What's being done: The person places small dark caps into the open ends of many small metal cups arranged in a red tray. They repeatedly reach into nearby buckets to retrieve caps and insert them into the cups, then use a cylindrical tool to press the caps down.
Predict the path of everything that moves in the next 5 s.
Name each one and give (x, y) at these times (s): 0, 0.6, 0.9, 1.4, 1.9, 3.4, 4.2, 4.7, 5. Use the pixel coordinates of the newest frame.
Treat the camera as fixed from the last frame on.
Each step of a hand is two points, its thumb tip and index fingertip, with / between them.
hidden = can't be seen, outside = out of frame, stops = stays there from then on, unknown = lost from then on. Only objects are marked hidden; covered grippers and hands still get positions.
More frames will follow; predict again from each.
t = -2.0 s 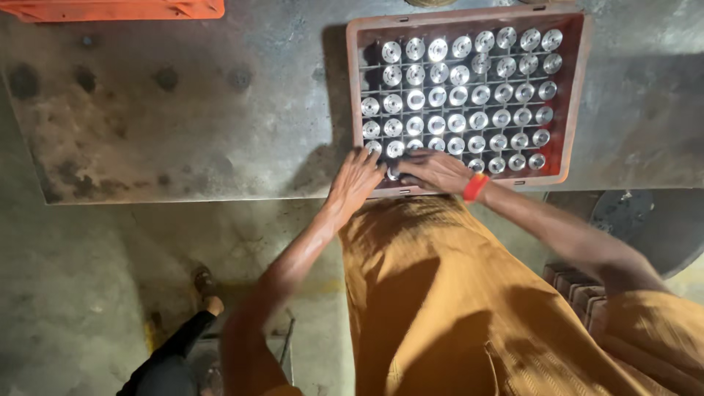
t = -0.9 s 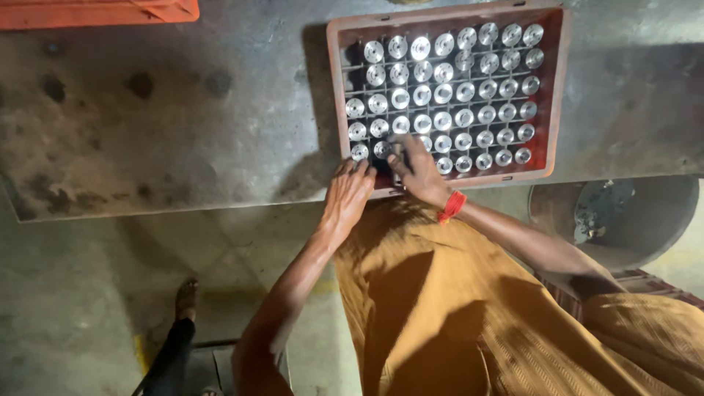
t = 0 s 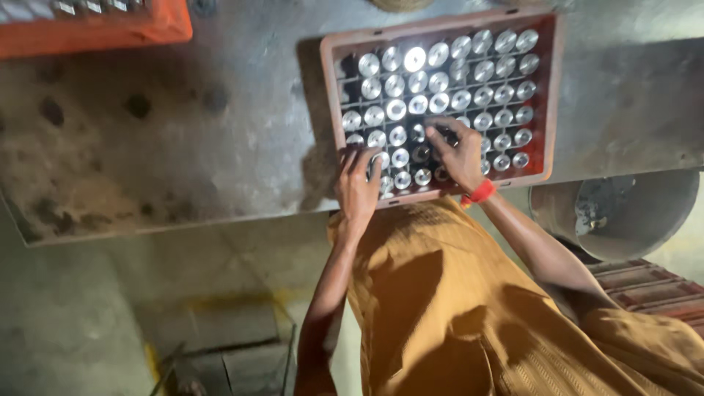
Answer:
shiny metal cylinder: hidden (403, 116) (400, 120) (426, 88) (426, 88) (426, 88) (426, 88) (426, 88) hidden
shiny metal cylinder: hidden (448, 106) (440, 115) (446, 82) (446, 82) (446, 82) (446, 82) (446, 82) hidden
shiny metal cylinder: hidden hidden hidden (387, 132) (377, 139) (402, 148) hidden hidden hidden
shiny metal cylinder: hidden hidden hidden (407, 130) (463, 126) (429, 142) hidden hidden hidden
shiny metal cylinder: hidden hidden hidden hidden hidden hidden (398, 165) (416, 160) hidden
shiny metal cylinder: hidden hidden hidden hidden hidden hidden (463, 148) (436, 155) hidden
left hand: (380, 157)/(376, 149) (371, 99)/(362, 97) (389, 125)/(377, 106) (393, 133)/(376, 124) (366, 123)/(363, 117) (396, 169)/(401, 152) (388, 151)/(392, 145) (409, 160)/(408, 151) (425, 95)/(413, 83)
right hand: (429, 132)/(429, 128) (452, 87)/(455, 75) (410, 126)/(420, 104) (400, 135)/(416, 108) (476, 102)/(463, 104) (436, 156)/(433, 138) (474, 126)/(476, 101) (431, 155)/(423, 148) (461, 90)/(465, 79)

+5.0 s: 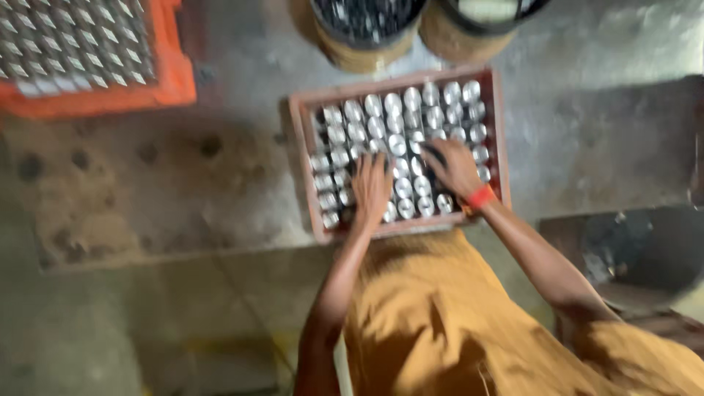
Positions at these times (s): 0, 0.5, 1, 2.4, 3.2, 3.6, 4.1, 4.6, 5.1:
shiny metal cylinder: hidden (381, 159) (388, 172) hidden hidden hidden hidden hidden hidden
shiny metal cylinder: hidden (453, 149) (428, 168) hidden hidden hidden hidden hidden hidden
shiny metal cylinder: hidden hidden hidden hidden hidden (405, 209) (390, 204) (385, 202) hidden
shiny metal cylinder: hidden hidden hidden hidden hidden (423, 207) (455, 193) (435, 172) hidden
left hand: (393, 158)/(383, 149) (376, 146)/(370, 141) (391, 168)/(390, 157) (407, 184)/(395, 176) (397, 204)/(399, 190) (401, 213)/(403, 203) (405, 199)/(399, 186) (397, 198)/(400, 189) (426, 140)/(414, 136)
right hand: (423, 154)/(428, 145) (456, 142)/(454, 136) (427, 170)/(425, 158) (414, 192)/(418, 185) (436, 202)/(430, 183) (430, 215)/(424, 204) (454, 186)/(455, 167) (436, 184)/(431, 175) (437, 144)/(440, 136)

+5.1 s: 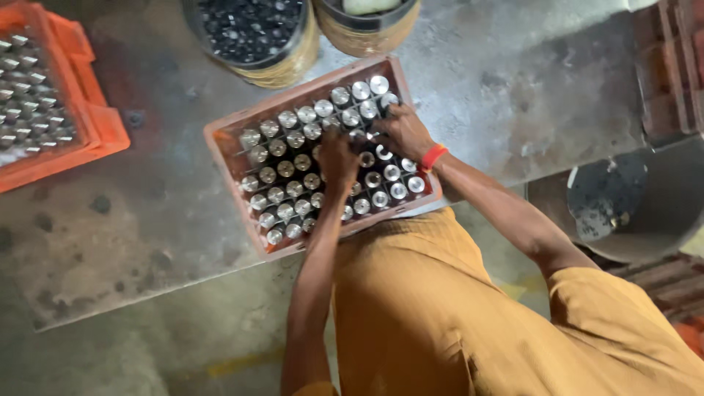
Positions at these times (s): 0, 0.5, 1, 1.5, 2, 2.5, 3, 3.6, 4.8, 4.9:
shiny metal cylinder: (354, 139) (354, 156) hidden hidden hidden hidden hidden hidden hidden hidden
shiny metal cylinder: (376, 133) (398, 142) hidden hidden hidden hidden hidden hidden hidden hidden
shiny metal cylinder: hidden hidden hidden (357, 181) (367, 193) hidden hidden hidden hidden hidden
shiny metal cylinder: hidden hidden hidden (422, 148) (411, 173) hidden hidden hidden hidden hidden
left hand: (364, 138)/(352, 136) (365, 156)/(357, 147) (381, 165)/(363, 154) (342, 161)/(363, 153) (371, 186)/(371, 174) (372, 185)/(367, 176) (381, 197)/(377, 177) (387, 198)/(386, 194) (411, 157)/(411, 155) (415, 157)/(413, 158)
right hand: (377, 140)/(378, 131) (390, 157)/(392, 134) (391, 163)/(386, 150) (429, 133)/(418, 121) (407, 176)/(402, 167) (403, 179)/(401, 172) (408, 192)/(406, 174) (411, 198)/(401, 183) (421, 186)/(402, 181) (417, 190)/(399, 185)

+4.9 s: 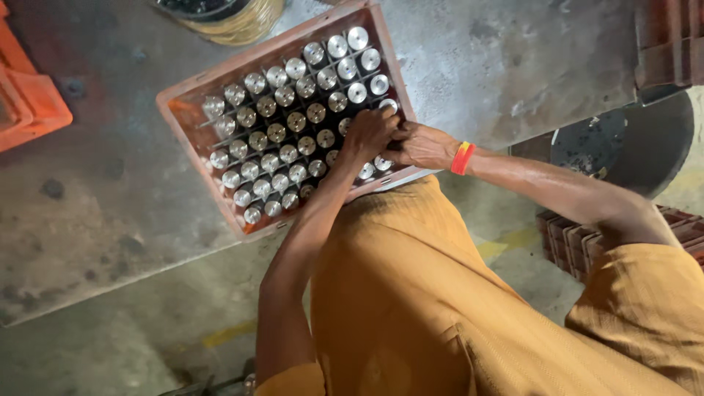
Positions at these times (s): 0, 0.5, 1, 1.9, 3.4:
shiny metal cylinder: hidden (421, 142) (392, 147) hidden hidden
left hand: (399, 122)/(396, 122) (372, 121)/(374, 118) (372, 105)/(372, 100) (364, 89)/(354, 85) (240, 182)/(203, 187)
right hand: (401, 157)/(383, 152) (409, 156)/(409, 142) (402, 155)/(392, 143) (376, 115)/(377, 92) (343, 10)/outside

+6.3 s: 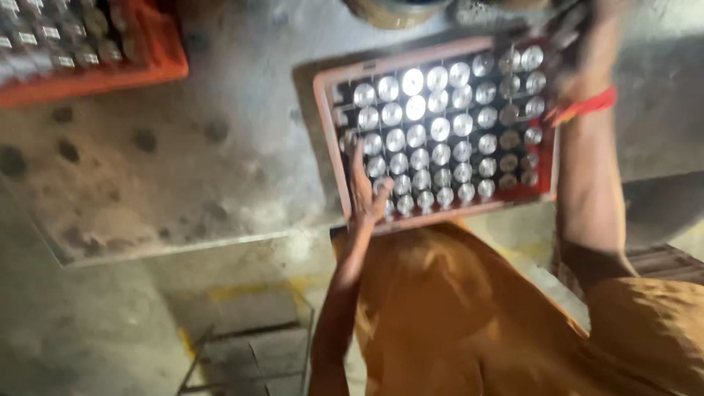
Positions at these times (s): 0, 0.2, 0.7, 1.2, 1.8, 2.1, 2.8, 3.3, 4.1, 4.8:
handful of small dark caps: hidden (428, 151) (391, 193) (346, 219) (366, 192) (345, 206) (372, 193) (350, 201) (347, 225) (368, 243)
left hand: (390, 182)/(359, 151) (362, 176)/(369, 160) (375, 172)/(388, 158) (328, 211)/(335, 200) (369, 186)/(361, 165) (327, 197)/(340, 187) (372, 181)/(372, 178) (330, 189)/(344, 186) (330, 218)/(341, 214) (351, 239)/(359, 234)
right hand: outside (429, 136)/(425, 146) (375, 208)/(377, 201) (377, 196)/(377, 190) (376, 192)/(370, 181) (379, 167)/(378, 161) (382, 192)/(375, 181) (360, 142)/(367, 135) (378, 187)/(383, 176) (394, 178)/(396, 167)

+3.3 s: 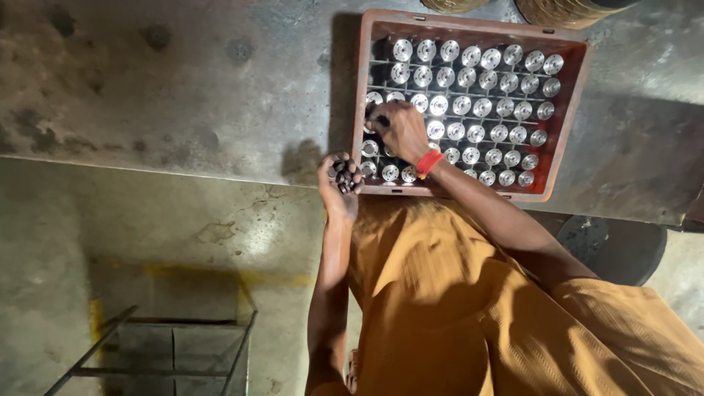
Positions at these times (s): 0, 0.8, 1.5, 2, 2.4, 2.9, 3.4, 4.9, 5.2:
handful of small dark caps: (345, 175) (335, 199) (352, 222) (349, 222) (347, 205) (342, 178) (367, 184) (369, 190) (373, 193)
left hand: (329, 157)/(343, 158) (320, 187)/(332, 186) (335, 215)/(346, 210) (331, 214)/(343, 211) (326, 188)/(340, 189) (328, 159)/(342, 162) (363, 161)/(370, 172) (359, 175)/(371, 175) (368, 173)/(378, 170)
right hand: (369, 122)/(376, 118) (376, 168)/(381, 161) (394, 161)/(397, 155) (394, 178)/(395, 174) (399, 187)/(385, 185) (388, 106)/(390, 97) (379, 131)/(373, 124) (408, 182)/(409, 177) (399, 181)/(405, 170)

